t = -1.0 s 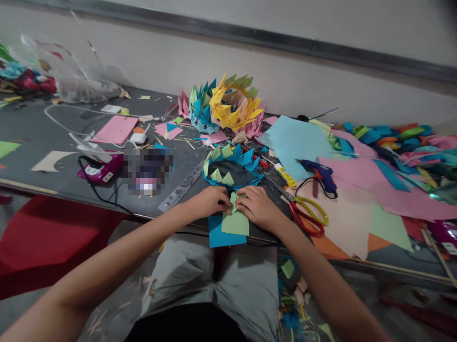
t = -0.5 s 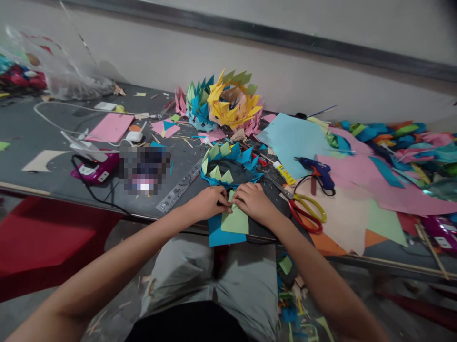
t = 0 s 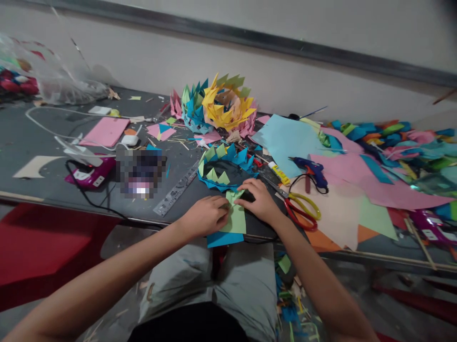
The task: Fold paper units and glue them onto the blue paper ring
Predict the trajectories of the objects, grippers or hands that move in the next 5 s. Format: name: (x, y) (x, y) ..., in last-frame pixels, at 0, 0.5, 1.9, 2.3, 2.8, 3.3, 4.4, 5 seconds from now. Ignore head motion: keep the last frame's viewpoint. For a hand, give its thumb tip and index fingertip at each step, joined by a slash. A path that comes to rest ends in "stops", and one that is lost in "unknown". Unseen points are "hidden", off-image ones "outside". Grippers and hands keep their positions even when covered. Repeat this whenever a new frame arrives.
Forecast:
light green folded paper: (234, 213) (234, 214) (231, 216) (230, 219) (229, 219) (231, 220) (223, 218) (223, 218)
left hand: (226, 215)/(226, 216) (228, 216)/(228, 214) (231, 212)/(233, 208) (230, 211)/(232, 208) (228, 212)/(230, 213) (229, 226)/(228, 215) (148, 190)/(130, 182) (148, 190)/(137, 186)
right hand: (234, 201)/(236, 193) (237, 196)/(240, 199) (237, 201)/(234, 204) (237, 205)/(232, 197) (235, 205)/(231, 200) (232, 206)/(232, 202) (237, 205)/(236, 206) (238, 205)/(236, 206)

